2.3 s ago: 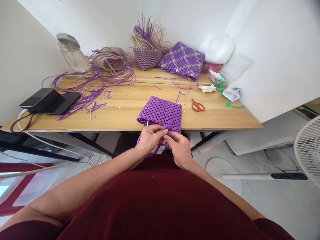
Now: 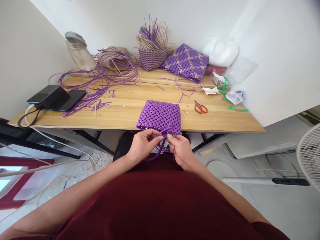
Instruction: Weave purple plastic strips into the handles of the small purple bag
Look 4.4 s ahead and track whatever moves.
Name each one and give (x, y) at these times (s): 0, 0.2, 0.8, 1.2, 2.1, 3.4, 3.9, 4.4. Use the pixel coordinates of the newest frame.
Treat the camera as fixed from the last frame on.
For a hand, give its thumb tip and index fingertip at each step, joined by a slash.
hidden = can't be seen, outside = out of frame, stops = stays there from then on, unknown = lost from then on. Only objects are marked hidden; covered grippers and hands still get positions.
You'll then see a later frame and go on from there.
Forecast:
left hand: (163, 137)/(161, 137) (162, 137)/(160, 138) (163, 140)/(160, 141) (164, 144)/(160, 144) (158, 135)/(159, 138) (163, 138)/(165, 137) stops

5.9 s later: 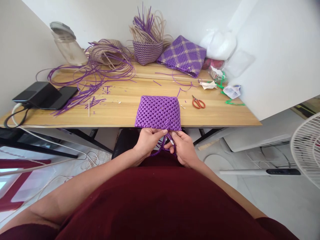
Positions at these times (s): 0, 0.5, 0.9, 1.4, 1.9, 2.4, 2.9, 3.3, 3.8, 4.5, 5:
small purple woven bag: (158, 115) (158, 114) (158, 114) (159, 114) (158, 114) (162, 115) (164, 115) (166, 116) (167, 116) (175, 115) (174, 115)
long purple plastic weaving strips: (167, 137) (169, 139) (169, 139) (170, 137) (169, 136) (168, 141) (171, 138) stops
left hand: (169, 130)/(168, 133) (168, 129)/(166, 132) (167, 129)/(164, 132) (168, 129)/(165, 133) (169, 129)/(167, 133) (170, 130)/(168, 134) (174, 132)/(171, 134) (174, 133)/(168, 136) (178, 136)/(172, 136) (177, 134)/(177, 133) (179, 133)/(176, 134)
right hand: (170, 132)/(168, 133) (171, 134)/(170, 134) (173, 137)/(169, 135) (175, 136)/(171, 135) (174, 138)/(168, 135) (173, 140)/(171, 145) (171, 136)/(169, 140) (173, 137)/(172, 143) (176, 138)/(175, 144) (177, 138)/(172, 137) (176, 143)/(171, 136)

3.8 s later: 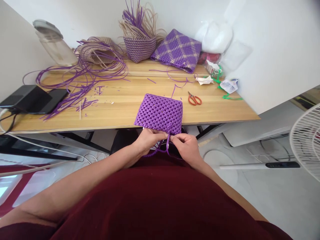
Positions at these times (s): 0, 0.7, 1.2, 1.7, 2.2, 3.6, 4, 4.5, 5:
small purple woven bag: (160, 115) (168, 114) (167, 114) (160, 112) (153, 111) (139, 110) (137, 114) (134, 115) (135, 114)
long purple plastic weaving strips: (169, 140) (167, 140) (166, 140) (175, 143) (167, 141) (161, 141) (151, 139) (158, 147) (158, 148)
left hand: (172, 136)/(166, 136) (172, 133)/(171, 132) (173, 132)/(170, 133) (175, 129)/(171, 130) (166, 125)/(165, 127) (153, 124)/(151, 128) (151, 129)/(149, 132) (150, 128)/(150, 131) (150, 129)/(148, 133)
right hand: (171, 137)/(170, 143) (171, 138)/(166, 137) (170, 142)/(165, 136) (178, 132)/(174, 134) (164, 131)/(163, 132) (156, 131)/(156, 131) (149, 136)/(151, 140) (155, 130)/(155, 131) (157, 129)/(154, 126)

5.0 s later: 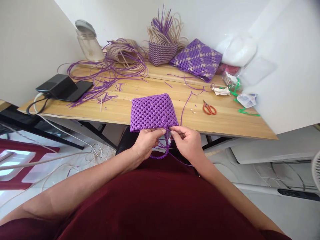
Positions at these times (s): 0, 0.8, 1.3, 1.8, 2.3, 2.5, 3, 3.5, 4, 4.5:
long purple plastic weaving strips: (172, 151) (172, 150) (166, 139) (165, 138) (170, 142) (169, 143) (167, 142) stops
right hand: (172, 132)/(169, 129) (175, 133)/(174, 134) (165, 148)/(165, 153) (162, 146)/(162, 149) (172, 133)/(170, 135) (171, 134)/(168, 133) (166, 133)/(166, 133) (168, 132)/(169, 134) stops

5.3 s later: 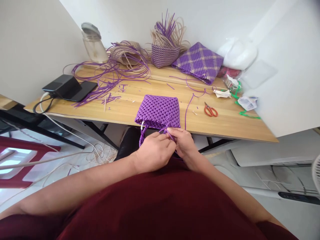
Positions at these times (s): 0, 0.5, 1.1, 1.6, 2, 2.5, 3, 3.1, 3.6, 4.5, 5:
small purple woven bag: (159, 113) (156, 112) (168, 106) (163, 103) (167, 103) (170, 101) (169, 99) (169, 99) (164, 96) (161, 106) (166, 112)
long purple plastic weaving strips: (169, 135) (162, 131) (144, 144) (144, 155) (168, 140) (144, 127) (157, 135) (168, 123) (168, 118) (165, 131) (169, 139)
left hand: (172, 148)/(169, 150) (167, 143)/(166, 145) (128, 157)/(117, 159) (131, 145)/(138, 144) (173, 124)/(170, 117) (128, 139)/(124, 144) (145, 152)/(139, 166) (164, 134)/(166, 136) (166, 112)/(168, 112) (162, 123)/(165, 122) (168, 129)/(169, 129)
right hand: (167, 129)/(168, 132) (164, 127)/(165, 127) (175, 118)/(177, 121) (166, 115)/(169, 116) (173, 114)/(175, 116) (177, 112)/(177, 114) (177, 111)/(176, 113) (176, 111)/(175, 113) (170, 110)/(171, 113) (168, 124)/(168, 123) (174, 131)/(173, 128)

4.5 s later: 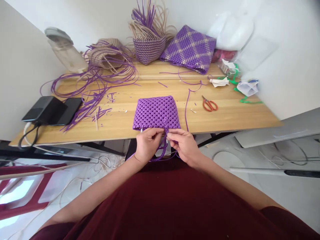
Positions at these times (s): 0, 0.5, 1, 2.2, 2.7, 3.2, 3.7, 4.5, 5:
small purple woven bag: (157, 115) (163, 121) (163, 123) (165, 121) (164, 120) (161, 115) (163, 114) (163, 116) (167, 116)
long purple plastic weaving strips: (165, 143) (171, 150) (174, 151) (180, 145) (184, 148) (232, 145) (215, 143) (184, 139) (177, 142)
left hand: (161, 132)/(164, 131) (168, 139)/(170, 137) (178, 147)/(174, 144) (178, 141)/(174, 143) (176, 139)/(173, 144) (176, 131)/(173, 136) (177, 130)/(175, 133) (178, 132)/(176, 135) (182, 134)/(178, 134)
right hand: (167, 135)/(167, 133) (174, 143)/(173, 137) (174, 146)/(171, 137) (183, 142)/(182, 148) (185, 155)/(184, 145) outside/(300, 161) unknown

